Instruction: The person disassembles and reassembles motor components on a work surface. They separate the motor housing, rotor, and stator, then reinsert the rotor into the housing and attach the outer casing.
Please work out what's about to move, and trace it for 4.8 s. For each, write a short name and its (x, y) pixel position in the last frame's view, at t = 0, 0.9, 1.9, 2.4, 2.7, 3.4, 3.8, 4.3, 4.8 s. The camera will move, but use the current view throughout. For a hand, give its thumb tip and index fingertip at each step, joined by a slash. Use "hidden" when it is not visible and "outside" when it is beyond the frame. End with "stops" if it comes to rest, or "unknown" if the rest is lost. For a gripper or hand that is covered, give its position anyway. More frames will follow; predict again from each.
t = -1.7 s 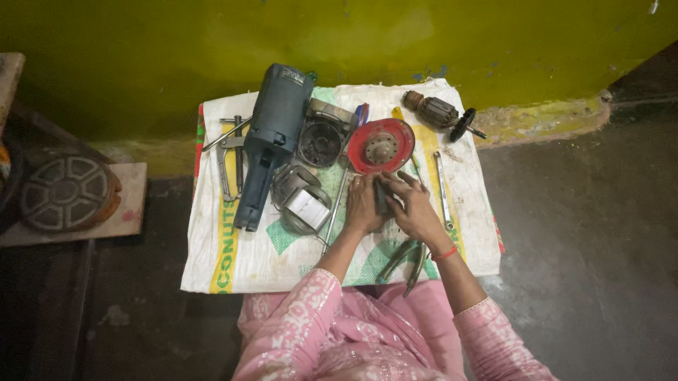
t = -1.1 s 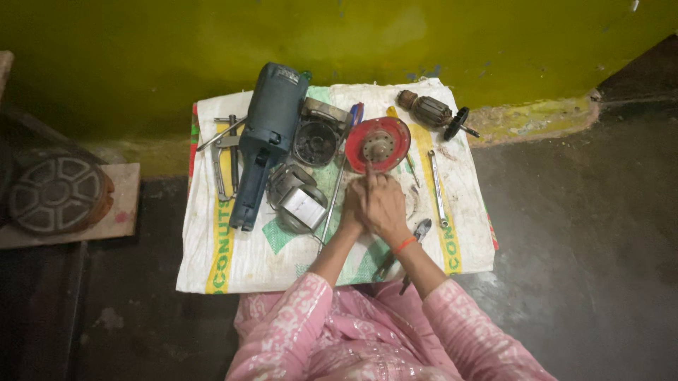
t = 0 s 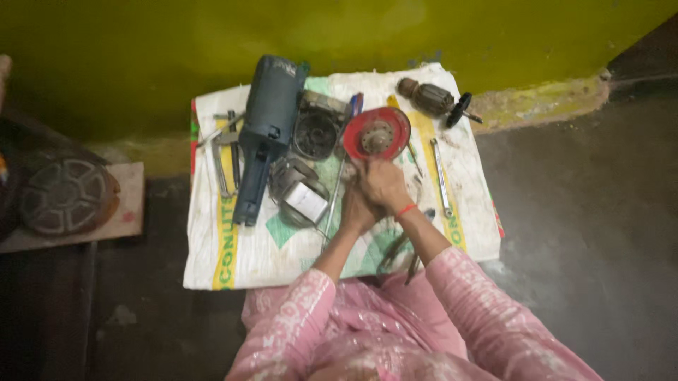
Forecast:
red round metal cover: (376, 135) (376, 135) (388, 149) (382, 162) (381, 162) (379, 163) (398, 153) (398, 142) (395, 140)
small round metal bearing housing: hidden (377, 184) (363, 192) (363, 192) (363, 192) (363, 195) (366, 181) (385, 172) (380, 171)
dark sandpaper piece: hidden (401, 176) (399, 188) (402, 189) (401, 188) (414, 155) (423, 122) (396, 107) (403, 99)
left hand: (393, 203)/(378, 177) (390, 201)/(358, 161) (385, 147)/(374, 134) (377, 160)/(364, 149) (375, 154)/(365, 142) (368, 209)/(358, 183) (375, 191)/(363, 173) (386, 182)/(375, 168) (370, 176)/(364, 163)
right hand: (356, 163)/(368, 169) (393, 177)/(393, 165) (382, 191)/(401, 178) (389, 191)/(401, 183) (385, 186)/(402, 181) (391, 160)/(400, 139) (404, 133)/(408, 129) (386, 129)/(388, 122) (393, 115)/(391, 106)

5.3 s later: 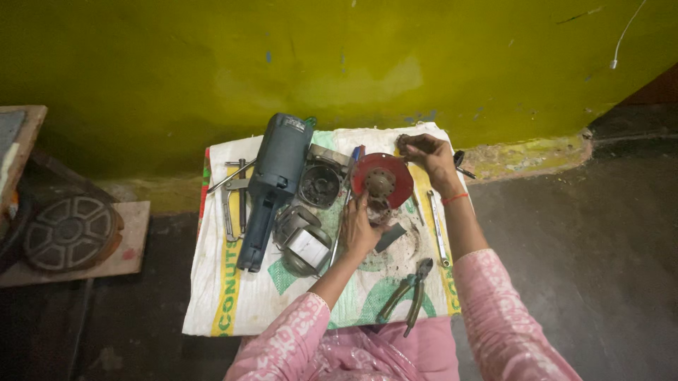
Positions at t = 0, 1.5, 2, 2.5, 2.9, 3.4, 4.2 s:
motor stator with white label: (307, 250) (299, 250) (305, 251) (317, 240) (388, 220) stops
grey motor stator: (296, 224) (296, 224) (296, 224) (296, 224) (319, 232) (329, 233) (347, 229)
left hand: (390, 226)/(363, 190) (320, 246)/(269, 233) (286, 234)/(294, 227) (285, 228)/(291, 230) (321, 228)/(293, 227) (327, 217)/(319, 207) (307, 215)/(332, 199)
right hand: (407, 147)/(406, 142) (382, 229)/(382, 217) (314, 275)/(312, 225) (321, 255)/(333, 218) (414, 203)/(379, 198) (424, 205)/(372, 205) (418, 206)/(383, 201)

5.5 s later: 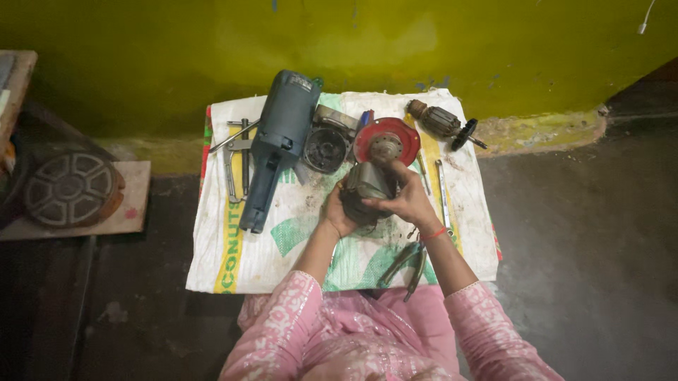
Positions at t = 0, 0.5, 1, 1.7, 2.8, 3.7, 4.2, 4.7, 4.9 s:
motor stator with white label: (374, 182) (376, 184) (390, 182) (396, 189) (407, 202) (407, 202) (407, 202) (395, 213) (392, 210)
grey motor stator: (358, 205) (362, 208) (367, 203) (349, 198) (351, 193) (353, 198) stops
left hand: (347, 177)/(374, 179) (346, 178)/(371, 180) (346, 173)/(374, 175) (333, 174)/(351, 175) (335, 174)/(356, 176) (338, 176)/(358, 177) (332, 175)/(352, 175) stops
right hand: (366, 206)/(374, 163) (370, 204)/(379, 163) (388, 188)/(390, 164) (422, 170)/(403, 163) (349, 207)/(359, 195) (349, 195)/(355, 199) (410, 194)/(414, 184) (398, 207)/(407, 197) (387, 214)/(400, 197)

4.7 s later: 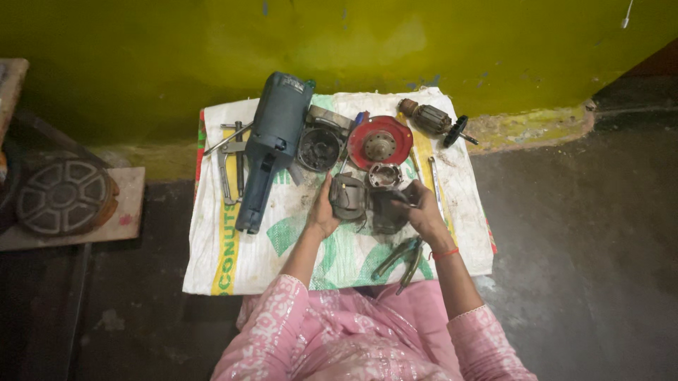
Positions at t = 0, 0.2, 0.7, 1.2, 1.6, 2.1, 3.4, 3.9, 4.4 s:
motor stator with white label: (389, 211) (386, 209) (376, 207) (409, 197) (360, 183) (355, 190) (374, 188) (370, 193) (358, 195)
left hand: (326, 175)/(348, 176) (326, 174)/(348, 174) (325, 175)/(350, 177) (326, 174)/(352, 177) (328, 176)/(352, 176) (329, 177)/(354, 177) (382, 214)/(350, 172) (372, 222)/(344, 173) (369, 224)/(344, 171)
right hand: (392, 205)/(401, 194) (382, 213)/(395, 195) (371, 225)/(382, 186) (421, 188)/(409, 173) (362, 204)/(363, 155) (356, 214)/(353, 162) (363, 227)/(370, 165) (360, 232)/(364, 170) (357, 235)/(353, 178)

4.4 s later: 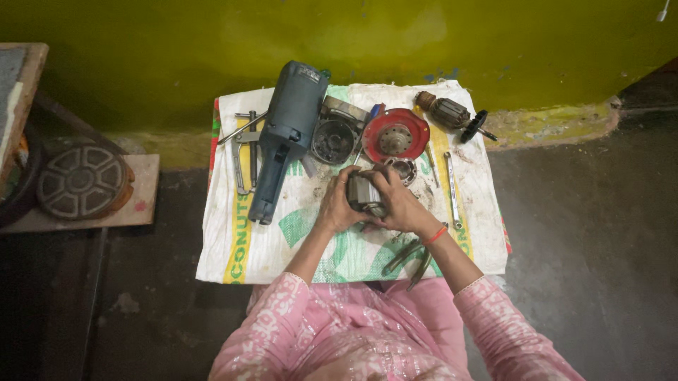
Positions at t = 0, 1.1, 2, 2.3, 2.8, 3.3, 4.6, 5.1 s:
motor stator with white label: (370, 190) (362, 188) (370, 193) (374, 195) (388, 189) stops
left hand: (379, 220)/(356, 166) (360, 214)/(353, 166) (368, 221)/(356, 160) (362, 218)/(365, 163) (385, 214)/(391, 160) (385, 217)/(391, 161) stops
right hand: (366, 230)/(365, 173) (365, 225)/(361, 157) (402, 174)/(396, 159) (410, 188)/(406, 181) stops

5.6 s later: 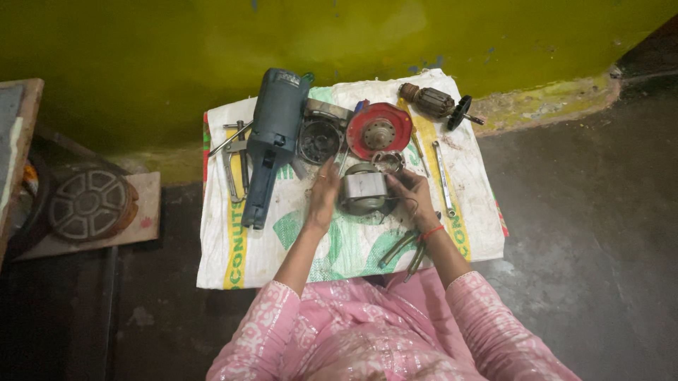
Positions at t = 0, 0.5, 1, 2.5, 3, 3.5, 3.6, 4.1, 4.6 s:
motor stator with white label: (366, 188) (359, 188) (361, 193) (365, 192) (361, 190) (355, 196) stops
left hand: (343, 179)/(333, 159) (340, 183)/(338, 198) (364, 206)/(339, 192) (365, 218)/(345, 177) (371, 219)/(347, 169) (367, 213)/(345, 175) stops
right hand: (389, 177)/(385, 176) (359, 188)/(370, 170) (370, 208)/(373, 177) (372, 217)/(379, 167) (364, 209)/(363, 162) (352, 227)/(343, 181) (353, 226)/(340, 184) (354, 224)/(347, 178) (354, 226)/(344, 185)

